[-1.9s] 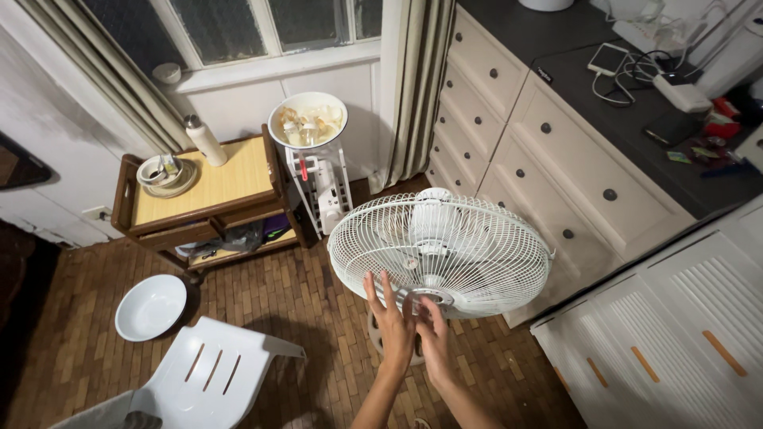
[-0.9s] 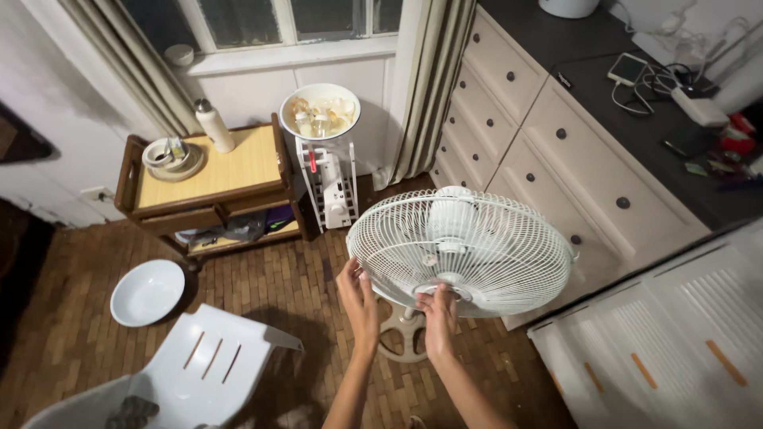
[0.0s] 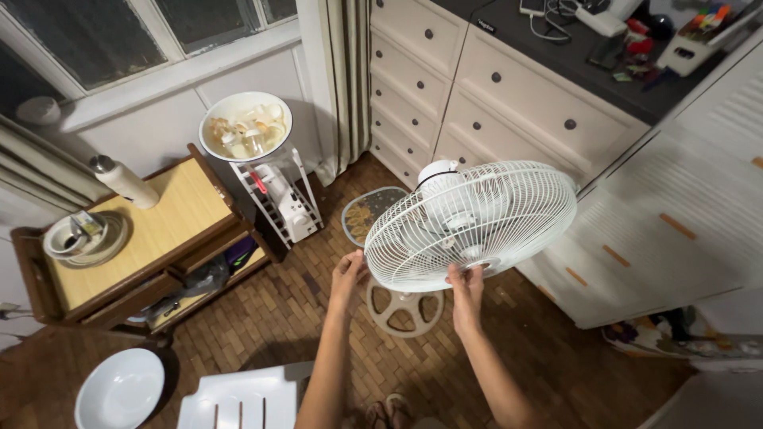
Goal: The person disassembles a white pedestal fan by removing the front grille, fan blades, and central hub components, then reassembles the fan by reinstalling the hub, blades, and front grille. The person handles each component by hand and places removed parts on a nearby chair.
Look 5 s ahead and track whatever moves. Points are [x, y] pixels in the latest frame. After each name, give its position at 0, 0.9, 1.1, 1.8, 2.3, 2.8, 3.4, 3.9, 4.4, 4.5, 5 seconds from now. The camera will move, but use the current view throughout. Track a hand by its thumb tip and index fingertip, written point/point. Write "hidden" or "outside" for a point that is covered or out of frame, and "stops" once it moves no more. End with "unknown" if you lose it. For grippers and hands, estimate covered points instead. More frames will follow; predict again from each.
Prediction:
white wire front fan grille: [473, 243] [472, 244] [472, 245] [472, 246] [474, 246] [474, 245] [471, 248] [474, 254] [474, 257] [472, 258] [466, 240]
left hand: [358, 254]/[364, 257] [358, 256]/[357, 260] [357, 257]/[356, 262] [355, 260]/[357, 264] [358, 256]/[353, 267] [363, 265]/[359, 259] [361, 273]/[359, 262] [391, 278]/[402, 276] [399, 279]/[407, 279] [398, 281]/[403, 278] [395, 297]/[399, 293]
right hand: [453, 265]/[458, 265] [449, 270]/[455, 260] [449, 269]/[456, 261] [447, 269]/[454, 264] [451, 271]/[456, 265] [452, 269]/[456, 269] [447, 275]/[454, 271] [460, 294]/[470, 286] [450, 292]/[468, 282] [448, 289]/[459, 282] [446, 274]/[452, 272]

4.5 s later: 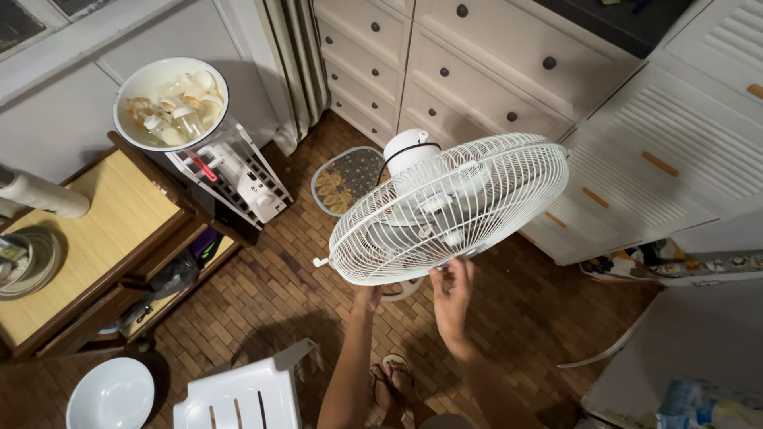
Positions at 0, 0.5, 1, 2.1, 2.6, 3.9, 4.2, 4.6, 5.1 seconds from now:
white wire front fan grille: [453, 226] [445, 207] [443, 206] [445, 209] [446, 209] [430, 224] [452, 226] [456, 227] [461, 219]
white pedestal fan: [432, 195] [423, 183] [423, 183] [426, 185] [427, 185] [427, 185] [446, 185] [448, 186] [458, 178]
left hand: [378, 258]/[383, 253] [378, 273]/[381, 268] [395, 269]/[403, 263] [392, 269]/[398, 267] [394, 268]/[390, 263] [541, 237]/[514, 225] [549, 222]/[533, 211] [535, 208]/[525, 210] [540, 194]/[502, 226]
right hand: [431, 268]/[441, 258] [427, 252]/[433, 247] [425, 247]/[433, 247] [427, 253]/[433, 249] [427, 252]/[435, 249] [554, 213]/[547, 208] [575, 175]/[572, 162] [558, 150]/[551, 140] [554, 174]/[551, 161]

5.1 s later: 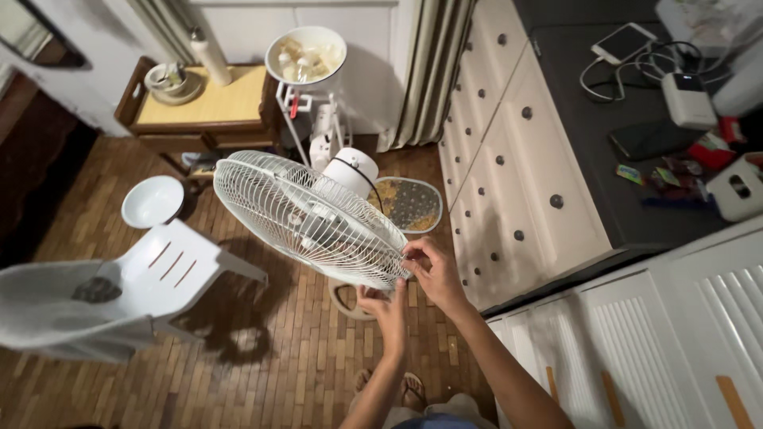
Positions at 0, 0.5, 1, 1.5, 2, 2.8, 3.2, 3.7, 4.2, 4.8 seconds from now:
white wire front fan grille: [304, 231] [305, 244] [309, 243] [308, 244] [307, 244] [313, 256] [316, 250] [320, 252] [327, 252] [327, 253]
white pedestal fan: [331, 205] [332, 212] [333, 210] [334, 210] [330, 211] [334, 220] [336, 214] [338, 214] [342, 210] [350, 205]
left hand: [401, 279]/[361, 279] [400, 285]/[345, 288] [392, 279]/[345, 282] [391, 281]/[344, 285] [353, 289]/[344, 296] [353, 291]/[374, 290] [354, 292]/[359, 287] [341, 282]/[317, 277] [326, 278]/[332, 270] [324, 282]/[333, 274]
right hand: [401, 264]/[406, 252] [405, 274]/[410, 262] [412, 278]/[421, 272] [415, 261]/[411, 261] [427, 261]/[423, 261] [387, 280]/[379, 279] [390, 277]/[380, 278] [399, 265]/[387, 267] [400, 265]/[389, 273] [407, 269]/[399, 270]

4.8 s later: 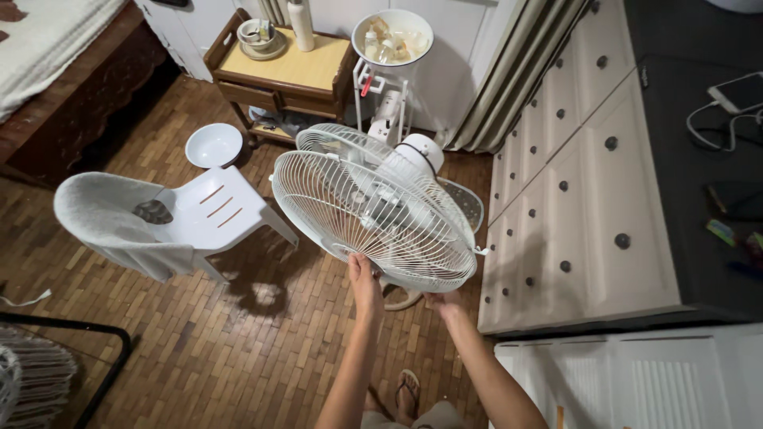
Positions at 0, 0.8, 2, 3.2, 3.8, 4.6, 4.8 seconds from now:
white wire front fan grille: [367, 230] [251, 241] [218, 190] [222, 204] stops
left hand: [359, 256]/[369, 252] [230, 253]/[237, 246] [181, 230]/[199, 227] [213, 234]/[198, 254] [219, 214]/[217, 217] [295, 241]/[305, 241] [324, 253]/[337, 249]
right hand: [440, 268]/[431, 267] [321, 267]/[287, 282] [243, 198]/[260, 186] [242, 214]/[258, 211] [255, 215]/[260, 213] [304, 241]/[312, 234] [343, 257]/[348, 253]

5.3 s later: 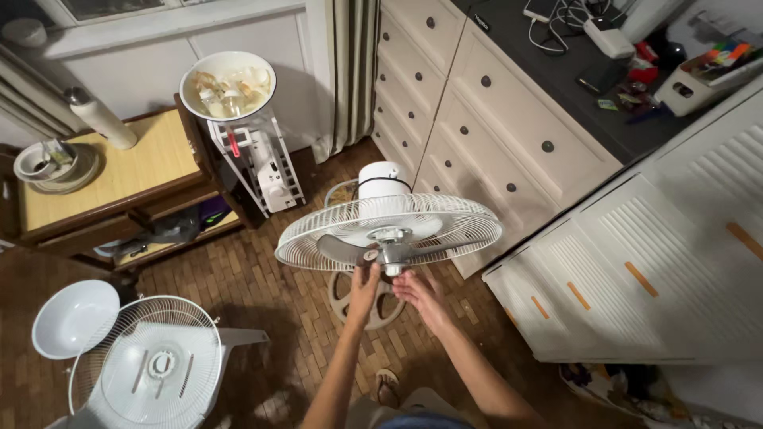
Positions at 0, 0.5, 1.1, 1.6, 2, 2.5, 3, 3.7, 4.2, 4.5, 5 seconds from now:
white pedestal fan: [385, 222] [374, 222] [376, 207] stops
translucent gray fan blades: [389, 251] [388, 248] [383, 236] [384, 235] [386, 234] [385, 233] [382, 235] [393, 239] [386, 235] stops
white blade lock cap: [392, 269] [392, 269] [392, 269] [387, 249] [389, 247] stops
left hand: [375, 265]/[371, 253] [374, 245]/[372, 241] [366, 231]/[370, 234] [371, 232]/[370, 235] [372, 229]/[366, 224] [376, 229]/[373, 226] [358, 250]/[364, 240] [375, 257]/[365, 240] [373, 254]/[365, 241] stops
right hand: [409, 276]/[401, 278] [401, 275]/[397, 265] [395, 262]/[378, 266] [396, 245]/[377, 256] [393, 243]/[385, 263] [387, 258]/[402, 250] [401, 246]/[402, 242] [396, 262]/[402, 253] [404, 260]/[404, 246] [401, 259]/[403, 248] [383, 259]/[402, 249]

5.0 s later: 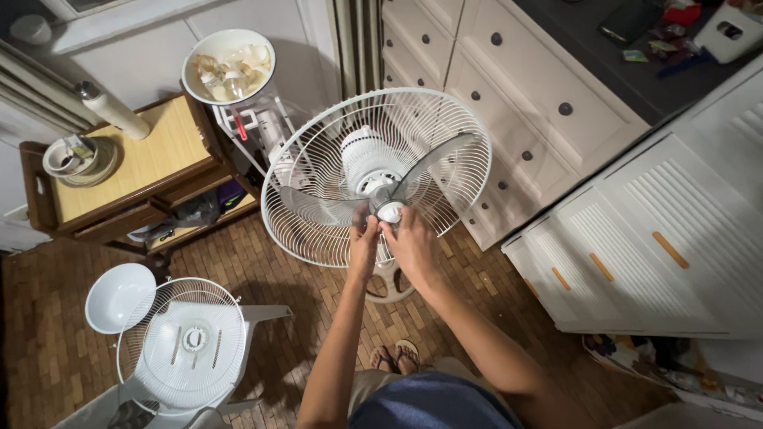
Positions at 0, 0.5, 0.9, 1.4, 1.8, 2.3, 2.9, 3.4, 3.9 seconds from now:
right hand: [382, 225]/[402, 214] [384, 218]/[404, 222] [413, 210]/[407, 238] [396, 227]/[399, 213] [395, 225]/[407, 217] [400, 231]/[408, 212] [400, 228]/[406, 216] [400, 228]/[407, 211] [394, 223]/[407, 212]

